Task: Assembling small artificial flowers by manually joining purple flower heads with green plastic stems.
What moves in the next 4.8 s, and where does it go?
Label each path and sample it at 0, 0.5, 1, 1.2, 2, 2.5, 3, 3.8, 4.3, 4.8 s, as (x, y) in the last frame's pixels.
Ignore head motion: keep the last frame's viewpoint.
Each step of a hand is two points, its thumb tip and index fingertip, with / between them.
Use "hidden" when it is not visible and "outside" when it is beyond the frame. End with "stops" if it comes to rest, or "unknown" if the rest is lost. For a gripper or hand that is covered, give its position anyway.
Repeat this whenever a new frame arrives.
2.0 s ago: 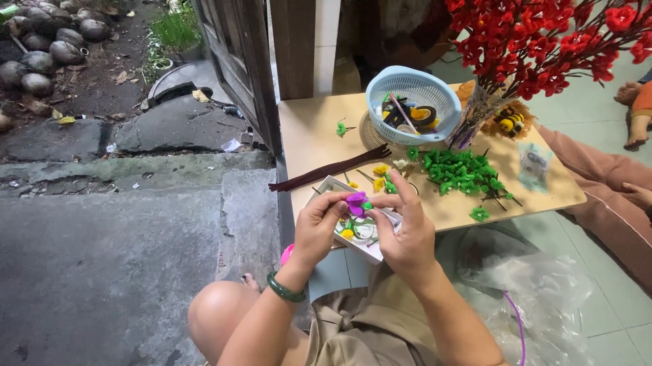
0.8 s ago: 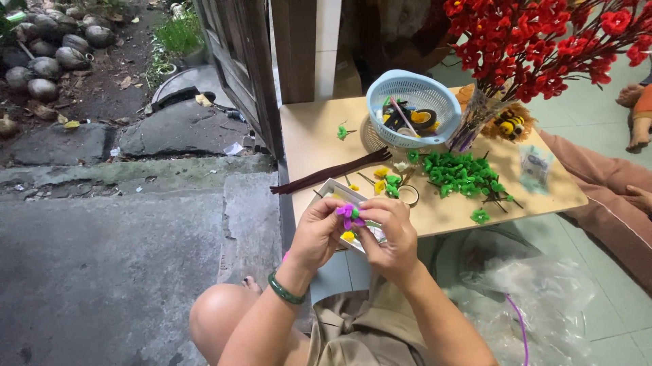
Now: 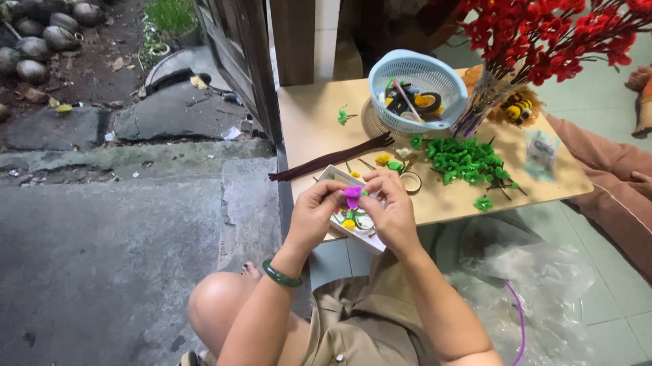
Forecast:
purple artificial flower: (352, 196) (330, 186) (334, 183) (337, 180) (320, 168) (344, 193) (302, 167) (310, 168) (331, 181) (342, 210)
left hand: (342, 191)/(348, 186) (321, 185)/(324, 177) (328, 185)/(325, 177) (329, 181)/(326, 174) (311, 173)/(308, 167) (334, 193)/(333, 184) (296, 171)/(293, 164) (301, 170)/(300, 162) (324, 183)/(322, 176) (331, 214)/(332, 207)
right hand: (357, 197)/(364, 195) (373, 193)/(381, 193) (368, 223)/(348, 207) (354, 231)/(348, 215) (349, 205)/(353, 201) (336, 211)/(346, 168) (364, 187)/(359, 179) (375, 233)/(370, 225) (369, 200)/(370, 176) (343, 223)/(344, 219)

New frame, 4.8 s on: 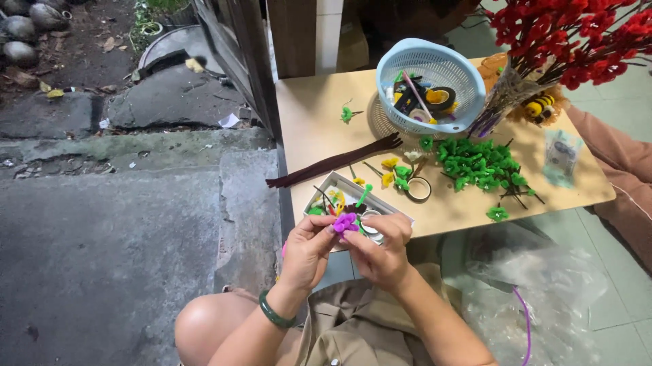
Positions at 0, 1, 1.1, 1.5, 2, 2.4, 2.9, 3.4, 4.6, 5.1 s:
purple artificial flower: (345, 223) (323, 240) (325, 247) (333, 259) (334, 259) (336, 259) (330, 264) (335, 263) (333, 271) (339, 274)
left hand: (334, 226)/(335, 218) (315, 237)/(315, 229) (314, 243)/(315, 236) (320, 258)/(319, 250) (325, 256)/(325, 248) (326, 258)/(335, 236) (323, 255)/(331, 256) (322, 255)/(332, 259) (309, 264)/(328, 263) (312, 268)/(333, 267)
right hand: (346, 239)/(347, 236) (331, 247)/(335, 250) (314, 269)/(334, 238) (322, 288)/(331, 243) (324, 269)/(328, 258) (330, 264)/(332, 254) (335, 265)/(334, 260) (336, 270)/(337, 261) (333, 287)/(335, 277) (352, 278)/(344, 277)

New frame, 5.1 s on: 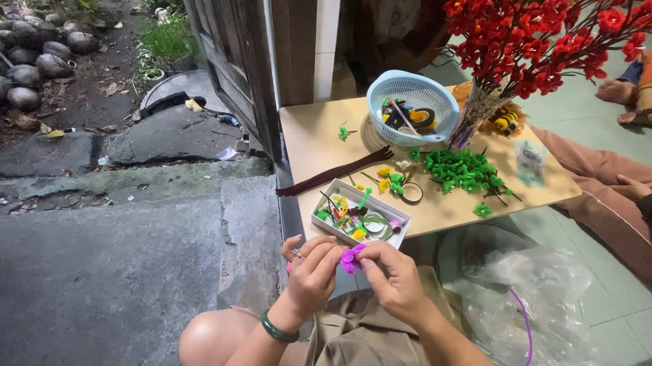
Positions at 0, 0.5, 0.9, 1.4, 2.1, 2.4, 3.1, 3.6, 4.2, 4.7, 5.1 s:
purple artificial flower: (352, 258) (356, 257) (354, 256) (353, 249) (355, 252) (365, 272) (362, 255) (372, 252) (383, 249) (331, 181) (319, 181)
left hand: (328, 254)/(346, 254) (334, 252)/(350, 253) (331, 251)/(345, 253) (334, 246)/(349, 246) (351, 259)/(357, 263) (361, 280)/(354, 285) (355, 259)/(349, 273) (341, 274)/(344, 282) (375, 250)/(376, 264) (336, 189)/(346, 187) (321, 186)/(331, 189)
right hand: (365, 260)/(357, 261) (363, 260)/(362, 247) (363, 252)/(355, 249) (364, 249)/(357, 240) (368, 270)/(358, 231) (349, 298)/(345, 271) (385, 249)/(344, 235) (348, 252)/(336, 229) (419, 211)/(393, 209) (431, 179)/(433, 171) (397, 230)/(382, 227)

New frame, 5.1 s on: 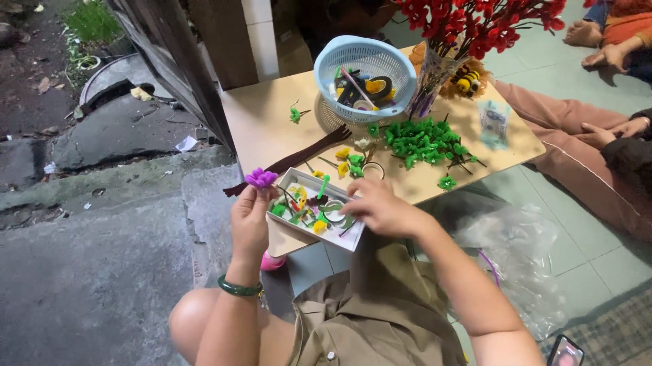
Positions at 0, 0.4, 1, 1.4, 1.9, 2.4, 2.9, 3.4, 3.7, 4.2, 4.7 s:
purple artificial flower: (261, 179) (269, 196) (277, 194) (284, 193) (283, 191) (286, 190) (287, 206) (285, 210) (290, 203) (294, 203) (305, 209)
roll of green floral tape: (336, 212) (333, 213) hidden hidden hidden hidden (306, 225) hidden hidden hidden hidden
left hand: (263, 184)/(275, 186) (270, 203)/(280, 205) (272, 210)/(277, 204) (276, 206)/(279, 202) (273, 210)/(276, 190) (292, 233)/(281, 194) (290, 227)/(271, 205) (277, 225)/(268, 223) (279, 228)/(288, 220) (290, 223)/(289, 214) (294, 223)/(296, 220)
right hand: (358, 215)/(343, 214) (334, 213)/(337, 211) (279, 214)/(277, 214) (273, 206)/(279, 202) (278, 200)/(275, 208) (289, 202)/(289, 206) (290, 219)/(297, 221) (292, 222)/(293, 227) (299, 214)/(300, 219) (296, 215)/(295, 222) (306, 222)/(303, 227)

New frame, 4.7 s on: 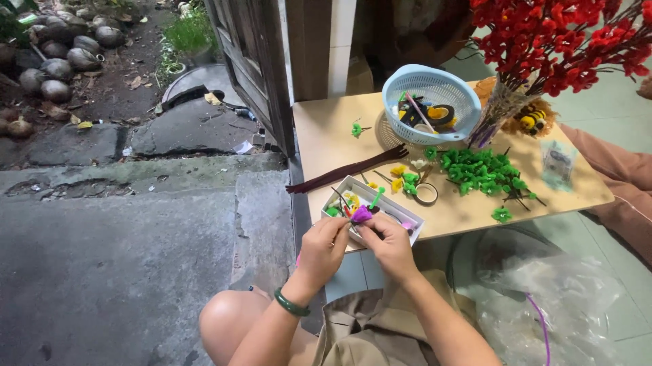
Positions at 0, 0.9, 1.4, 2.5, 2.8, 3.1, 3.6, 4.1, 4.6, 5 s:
purple artificial flower: (361, 215) (367, 223) (371, 208) (367, 224) (364, 226) (380, 212) (354, 237) (359, 212) (361, 205) (353, 207)
roll of green floral tape: hidden hidden hidden hidden hidden hidden (380, 246) (391, 212) (401, 196) (388, 201)
left hand: (349, 225)/(351, 223) (356, 232)/(356, 237) (350, 218)/(361, 219) (359, 240)/(356, 247) (355, 246)/(353, 254) (356, 235)/(355, 225) (367, 249)/(350, 241) (371, 223)/(360, 212) (372, 211)/(367, 206) (356, 215)/(350, 211)
right hand: (359, 227)/(356, 231) (356, 233)/(361, 227) (370, 220)/(371, 220) (364, 244)/(359, 243) (357, 240)/(351, 233) (369, 227)/(371, 218) (354, 248)/(360, 248) (365, 217)/(382, 213) (376, 199)/(380, 200) (367, 199)/(370, 201)

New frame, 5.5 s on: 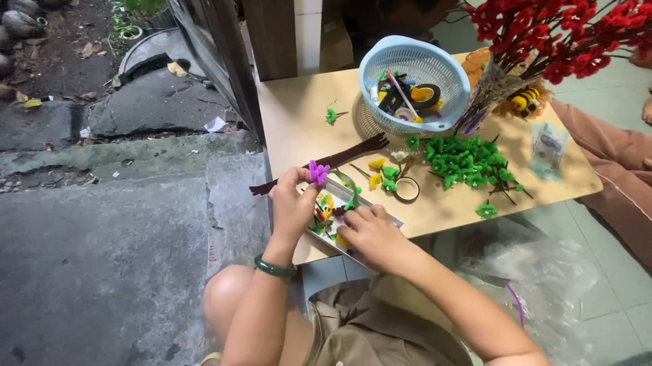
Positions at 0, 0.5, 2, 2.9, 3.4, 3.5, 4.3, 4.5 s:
roll of green floral tape: (352, 210) (362, 220) hidden (364, 224) stops
right hand: (350, 240)/(344, 234) (364, 236)/(358, 228) (332, 226)/(330, 219) (416, 207)/(388, 194) (335, 230)/(330, 225) (326, 211)/(325, 210) (343, 192)/(343, 184) (351, 199)/(351, 192)

